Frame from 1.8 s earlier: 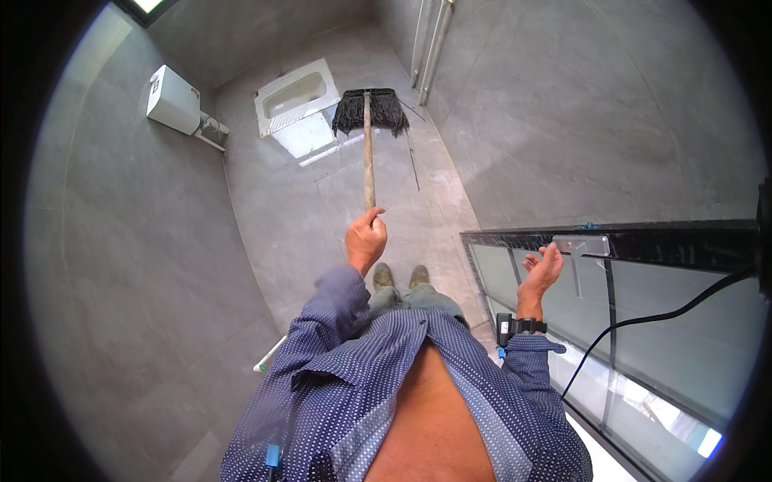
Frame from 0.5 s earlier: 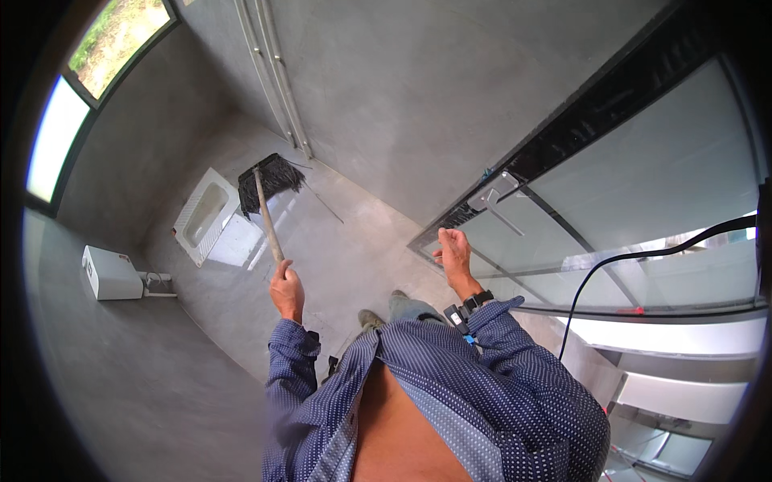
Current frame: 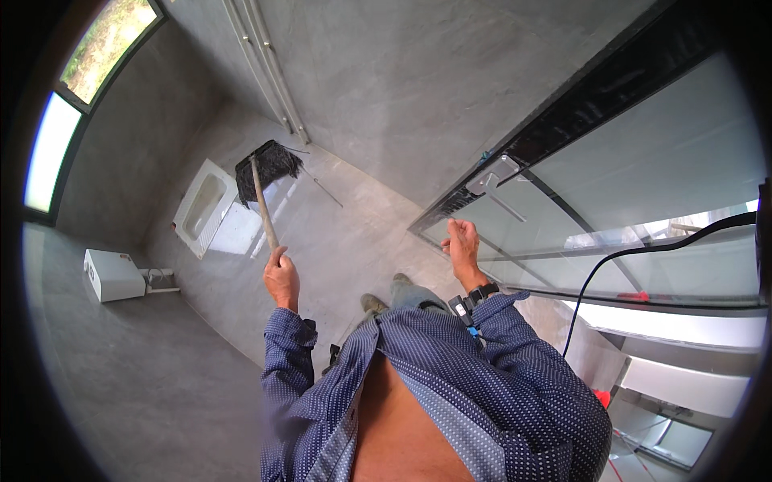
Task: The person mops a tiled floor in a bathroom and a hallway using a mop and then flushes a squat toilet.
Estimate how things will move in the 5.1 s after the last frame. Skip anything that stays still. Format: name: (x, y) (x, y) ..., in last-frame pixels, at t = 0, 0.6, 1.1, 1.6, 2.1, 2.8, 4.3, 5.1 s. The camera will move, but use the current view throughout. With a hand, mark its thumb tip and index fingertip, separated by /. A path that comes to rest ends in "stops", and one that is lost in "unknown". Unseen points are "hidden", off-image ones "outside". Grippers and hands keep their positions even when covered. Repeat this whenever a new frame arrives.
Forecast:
black string mop with wooden handle: (262, 201) (262, 200) (251, 206) (232, 201) (244, 187) (277, 228) (460, 408) (348, 359)
left hand: (282, 258)/(284, 248) (283, 257)/(284, 247) (277, 260)/(279, 250) (273, 274)/(270, 263) (293, 273)/(276, 268) (414, 357)/(414, 362) unknown
right hand: (452, 219)/(453, 225) (452, 216)/(453, 221) (426, 215)/(428, 220) (319, 208)/(324, 211) (269, 206)/(277, 208) (307, 252)/(312, 250) (477, 416)/(482, 414) (377, 366)/(383, 365)

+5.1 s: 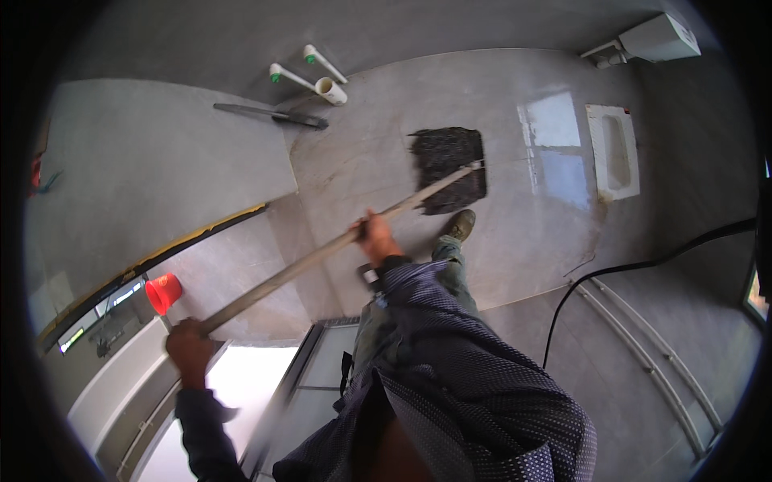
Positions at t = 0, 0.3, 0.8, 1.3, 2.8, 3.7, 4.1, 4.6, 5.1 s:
black string mop with wooden handle: (410, 201) (523, 195) (505, 225) (350, 260) (469, 81) (503, 196) (487, 295) (500, 298) (522, 292)
left hand: (197, 333)/(197, 331) (371, 302)/(367, 299) (324, 343)/(319, 341) (232, 420)/(231, 429) (287, 184)/(281, 183) (248, 278)/(241, 280) (252, 201)/(249, 204) (323, 203)/(332, 206) (376, 144)/(387, 145)
right hand: (369, 207)/(365, 215) (495, 199)/(493, 207) (453, 244)/(453, 253) (289, 315)/(294, 322) (433, 87)/(428, 95) (407, 208)/(405, 222) (420, 251)/(415, 262) (454, 256)/(449, 261) (478, 243)/(470, 247)

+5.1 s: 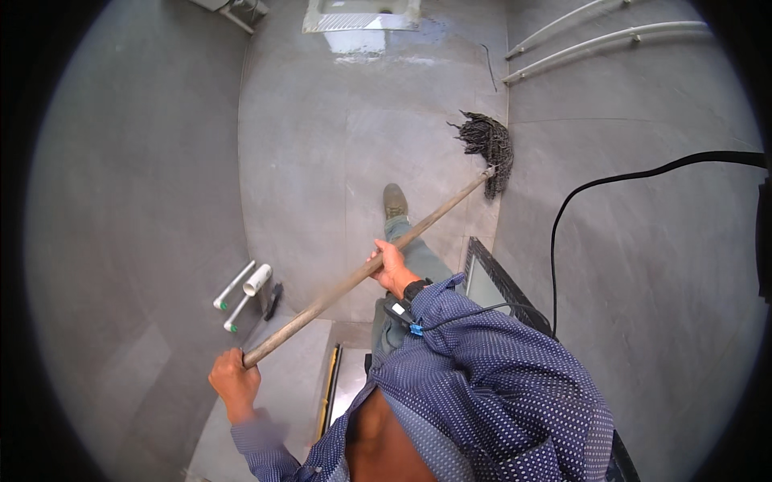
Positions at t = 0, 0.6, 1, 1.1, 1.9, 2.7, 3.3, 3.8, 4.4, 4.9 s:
black string mop with wooden handle: (431, 219) (423, 174) (406, 130) (402, 123) outside outside outside outside outside outside
left hand: (242, 363)/(241, 362) (171, 282)/(164, 270) (112, 162)/(120, 165) (105, 131)/(119, 134) unknown
right hand: (375, 240)/(378, 247) (386, 181)/(386, 187) (394, 144)/(396, 149) (394, 135)/(397, 141) (422, 18)/(419, 21) outside outside outside outside outside

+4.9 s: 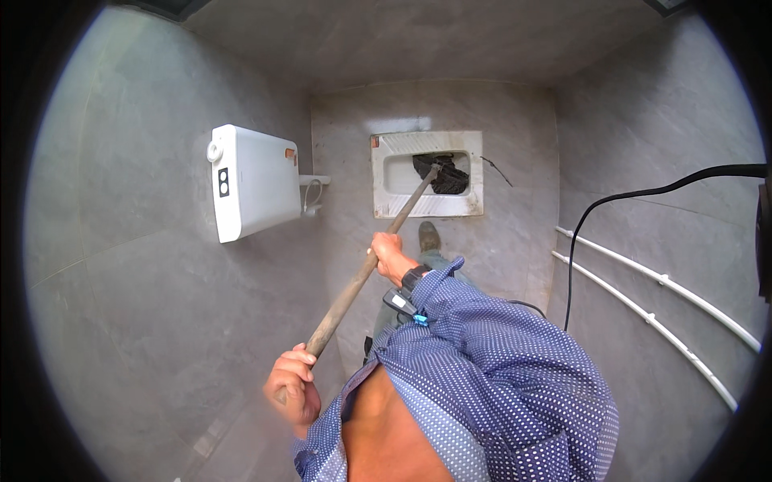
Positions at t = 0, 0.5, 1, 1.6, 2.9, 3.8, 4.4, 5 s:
black string mop with wooden handle: (407, 210) (438, 200) (452, 206) (438, 188) (412, 192) (428, 200) (427, 201) (435, 201)
left hand: (295, 386)/(304, 387) (446, 360)/(427, 358) (551, 312)/(552, 296) (255, 203)/(253, 202) (241, 194)/(229, 178) (234, 196)/(229, 181) (240, 196)/(228, 184) (241, 191)/(226, 180)
right hand: (375, 234)/(374, 240) (421, 210)/(421, 213) (482, 216)/(484, 225) (473, 176)/(476, 193) (556, 180)/(546, 203) (550, 179)/(542, 199) (543, 176)/(538, 198) (526, 178)/(523, 201)

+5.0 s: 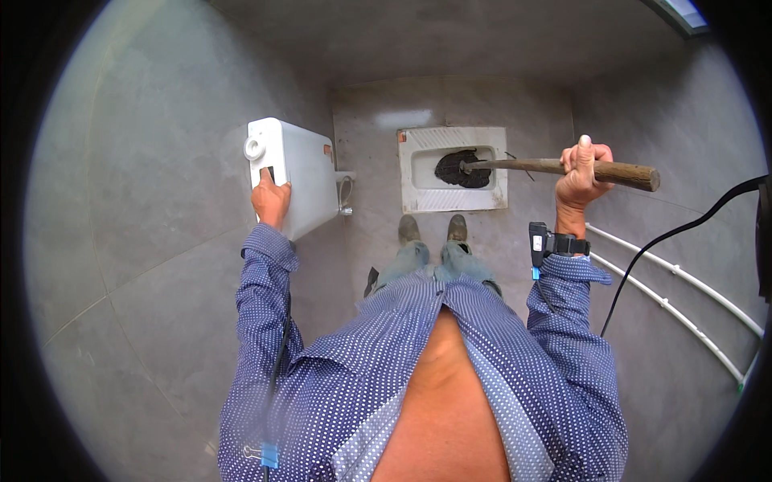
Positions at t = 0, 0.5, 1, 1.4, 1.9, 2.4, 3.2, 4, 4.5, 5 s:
black string mop with wooden handle: (513, 164) (527, 163) (527, 162) (527, 162) (527, 162) (528, 162) (528, 162) (519, 164) (516, 159) (489, 147)
right hand: (586, 137)/(584, 157) (581, 139)/(580, 159) (581, 137)/(580, 160) (581, 138)/(581, 160) (581, 139)/(580, 161) (582, 142)/(580, 160) (582, 142)/(580, 161) (559, 148)/(561, 169) (565, 126)/(567, 149) (532, 117)/(535, 141)

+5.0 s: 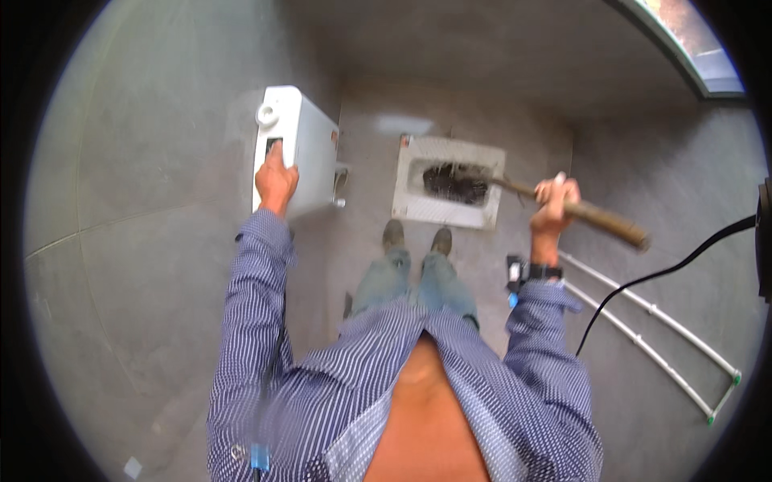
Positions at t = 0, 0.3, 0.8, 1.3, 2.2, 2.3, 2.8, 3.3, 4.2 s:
black string mop with wooden handle: (517, 189) (502, 196) (501, 201) (497, 210) (510, 205) (512, 206) (529, 212) (529, 215) (538, 210)
left hand: (293, 169)/(278, 146) (292, 169)/(276, 147) (292, 170)/(275, 147) (294, 170)/(277, 146) (351, 282)/(349, 266) (349, 293)/(346, 281) (357, 282)/(351, 272) (367, 299)/(362, 291) (381, 293)/(375, 285)
right hand: (567, 173)/(562, 195) (560, 180)/(554, 202) (569, 186)/(562, 209) (560, 202)/(552, 222) (561, 186)/(552, 207) (580, 182)/(568, 204) (585, 185)/(575, 209) (572, 184)/(566, 207) (569, 174)/(563, 196)

